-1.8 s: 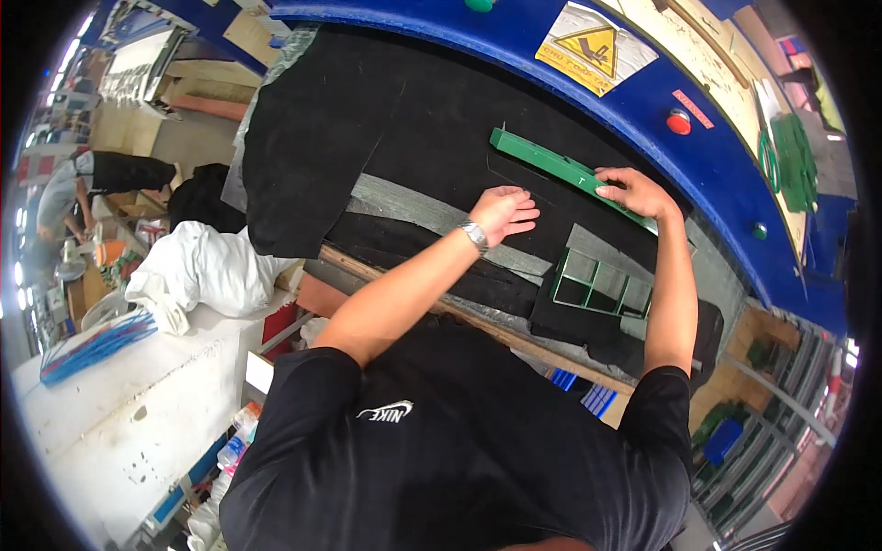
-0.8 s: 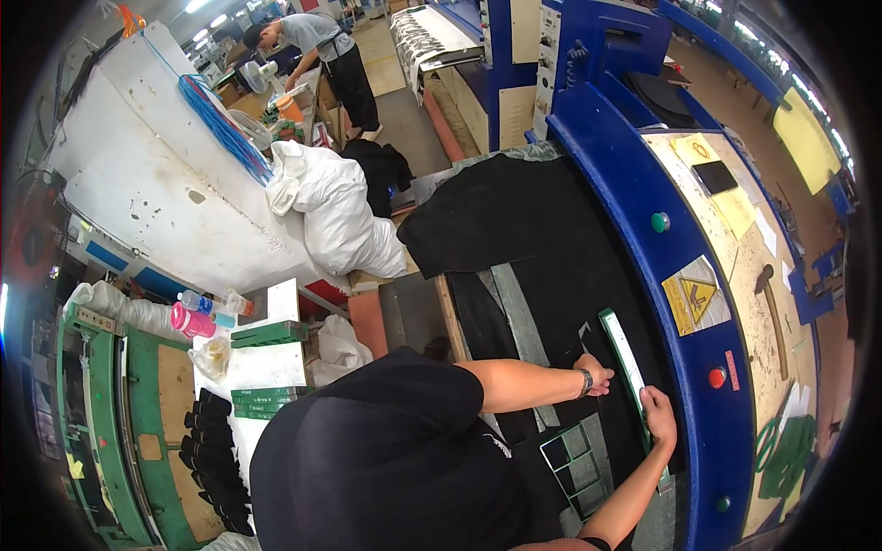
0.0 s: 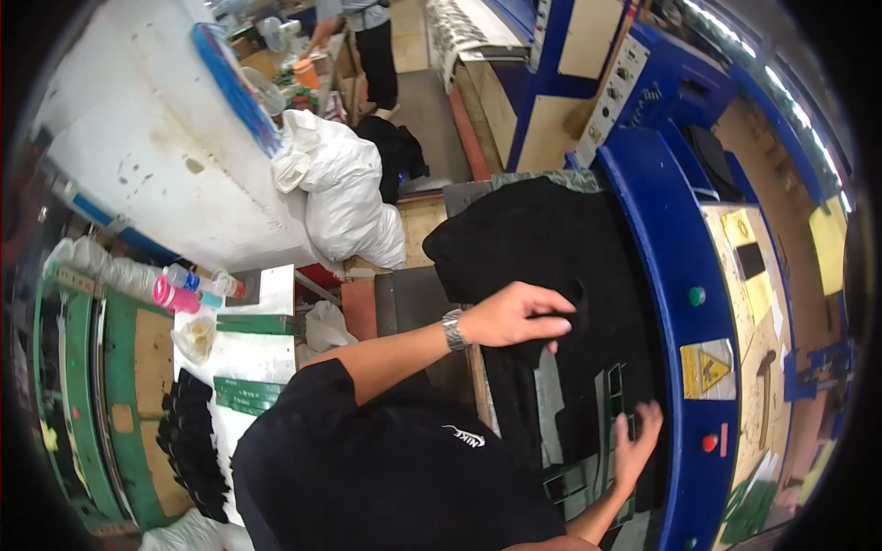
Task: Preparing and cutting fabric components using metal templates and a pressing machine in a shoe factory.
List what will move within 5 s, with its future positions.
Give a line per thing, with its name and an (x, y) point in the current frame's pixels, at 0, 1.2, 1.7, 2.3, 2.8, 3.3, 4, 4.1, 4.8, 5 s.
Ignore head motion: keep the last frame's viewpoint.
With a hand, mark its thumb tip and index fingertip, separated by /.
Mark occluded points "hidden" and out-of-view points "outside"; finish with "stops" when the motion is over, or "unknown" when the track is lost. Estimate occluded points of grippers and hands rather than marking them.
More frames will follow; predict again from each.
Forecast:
long black cut fabric strip: (572, 310) (508, 275) (538, 304) (551, 306) (542, 292) (519, 273) (497, 265) (493, 262) (440, 241) (464, 261)
left hand: (559, 326)/(568, 319) (437, 294)/(436, 297) (426, 311)/(424, 305) (368, 330)/(365, 333) (378, 316)/(375, 314) (375, 327)/(372, 327) (373, 326)/(371, 329) (372, 326)/(371, 329) (437, 271)/(447, 242) (480, 306)/(499, 270)
right hand: (618, 423)/(638, 405) (596, 281)/(610, 286) (609, 291)/(625, 290) (621, 292)/(633, 292) (624, 271)/(635, 270) (610, 258)/(620, 255) (596, 251)/(599, 251) (592, 248)/(595, 248) (509, 245)/(530, 239) (504, 273)/(536, 261)

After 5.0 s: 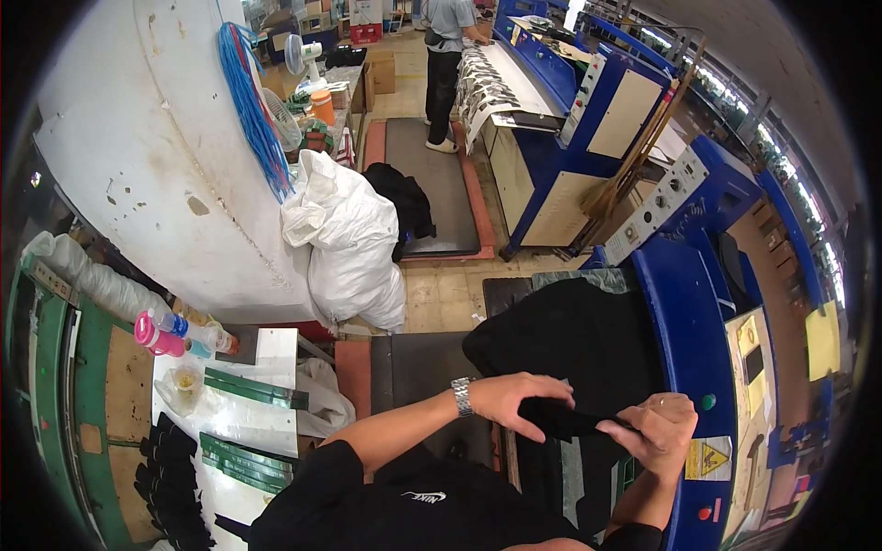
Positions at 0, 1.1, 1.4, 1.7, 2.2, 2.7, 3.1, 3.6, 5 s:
green metal cutting die: hidden hidden hidden hidden hidden hidden hidden outside (575, 506)
long black cut fabric strip: (572, 420) (542, 470) (370, 486) (276, 519) outside stops
left hand: (545, 431)/(565, 399) (523, 488)/(527, 484) (393, 511)/(391, 502) (341, 548)/(341, 541) outside outside (316, 527)/(317, 521) (523, 504)/(530, 492) (525, 540)/(551, 494)
right hand: (597, 426)/(627, 418) (550, 481)/(570, 459) (327, 436)/(334, 424) (200, 470)/(204, 464) outside/(213, 545) (395, 529)/(393, 517) (513, 507)/(521, 499) outside (618, 521)/(626, 520)

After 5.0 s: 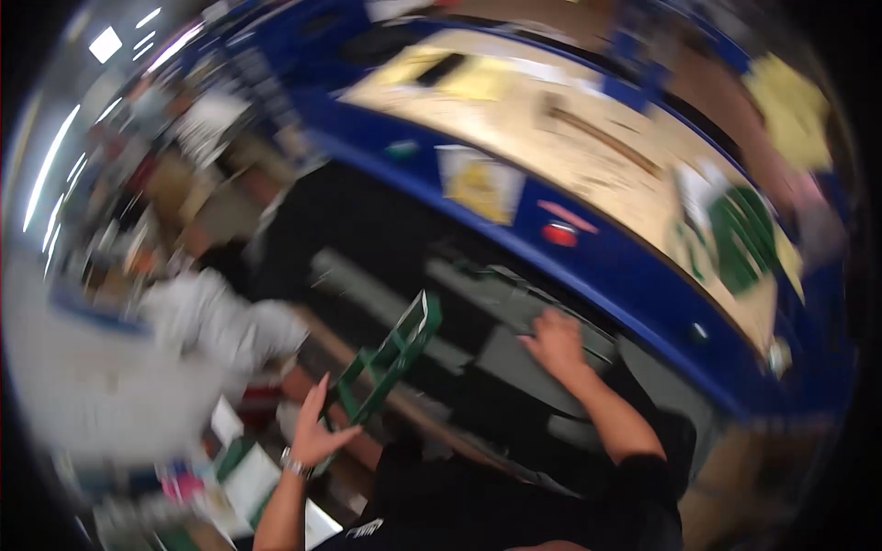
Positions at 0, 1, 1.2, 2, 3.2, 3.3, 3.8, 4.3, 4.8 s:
green metal cutting die: (537, 303) (234, 429) (226, 459) (226, 487) (246, 468) (245, 467) (242, 464) stops
green metal cutting die: (379, 372) (250, 443) (243, 463) (236, 493) (254, 475) (252, 473) (248, 471) stops
left hand: (359, 431)/(330, 376) (267, 443)/(258, 425) (255, 462)/(251, 444) (239, 488)/(249, 476) (257, 474)/(263, 466) (257, 472)/(262, 463) (255, 466)/(260, 457) (256, 463)/(272, 463) (325, 512)/(334, 508)
right hand: (526, 342)/(541, 333) (269, 422)/(279, 421) (257, 451)/(262, 448) (241, 487)/(239, 485) (242, 457)/(239, 454) (243, 452)/(240, 450) (239, 444)/(241, 440) (230, 442)/(227, 438) (281, 507)/(288, 504)

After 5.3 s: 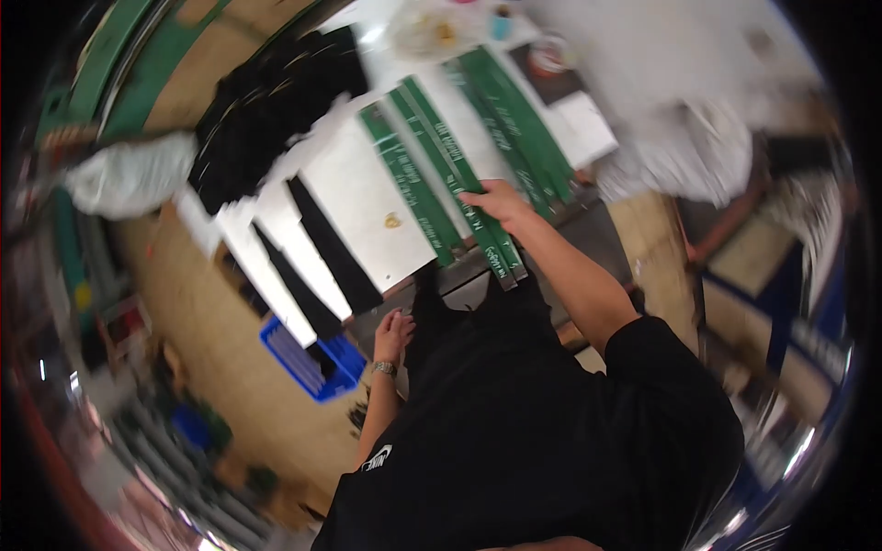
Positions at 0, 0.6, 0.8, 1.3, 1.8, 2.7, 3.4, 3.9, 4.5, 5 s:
green ladder-shaped cutting die: (466, 179) (560, 446) (548, 484) (533, 508) (549, 495) (559, 463) (549, 459) (545, 457) (577, 475) (643, 450)
green ladder-shaped cutting die: (452, 186) (544, 444) (536, 481) (529, 503) (546, 491) (558, 461) (554, 460) stops
large black fabric sheet: hidden (603, 488) (603, 488) (603, 488) (603, 488) (608, 427) (650, 468) stops
left hand: (397, 310)/(401, 306) (437, 264)/(438, 255) (520, 321)/(519, 310) (597, 450)/(607, 451) (586, 446)/(595, 448) (691, 329)/(696, 309) (661, 428)/(667, 435) (704, 387)/(715, 387) (701, 388)/(709, 389) (706, 393)/(707, 396)
right hand: (461, 196)/(462, 195) (530, 464)/(531, 458) (515, 499)/(515, 495) (505, 514)/(503, 511) (523, 504)/(519, 503) (533, 482)/(528, 478) (524, 486)/(521, 484) (520, 487)/(516, 488) (556, 506)/(550, 513) (634, 443)/(628, 449)

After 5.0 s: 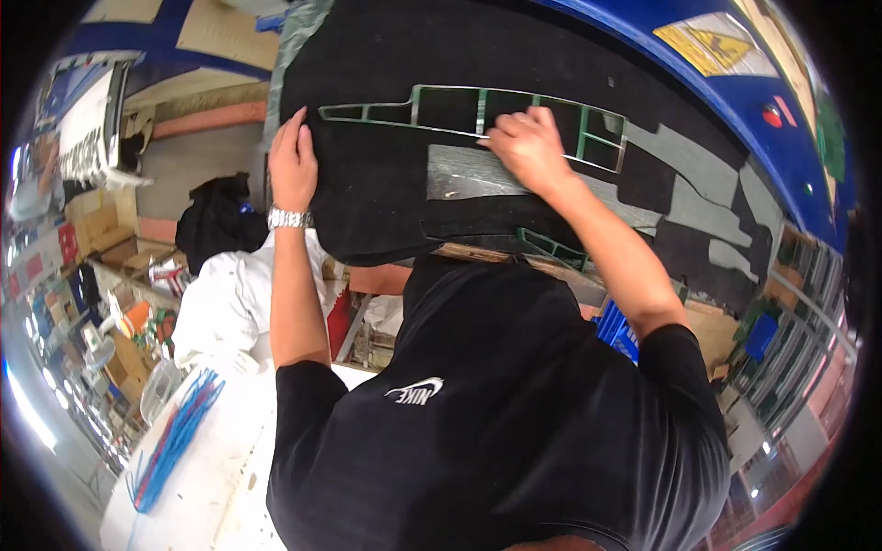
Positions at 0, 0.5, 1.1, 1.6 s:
left hand: (303, 130)/(301, 111) (329, 128)/(314, 103) (317, 131)/(295, 109) (314, 132)/(290, 109)
right hand: (487, 145)/(504, 146) (583, 161)/(619, 136) (566, 164)/(596, 136) (564, 167)/(593, 138)

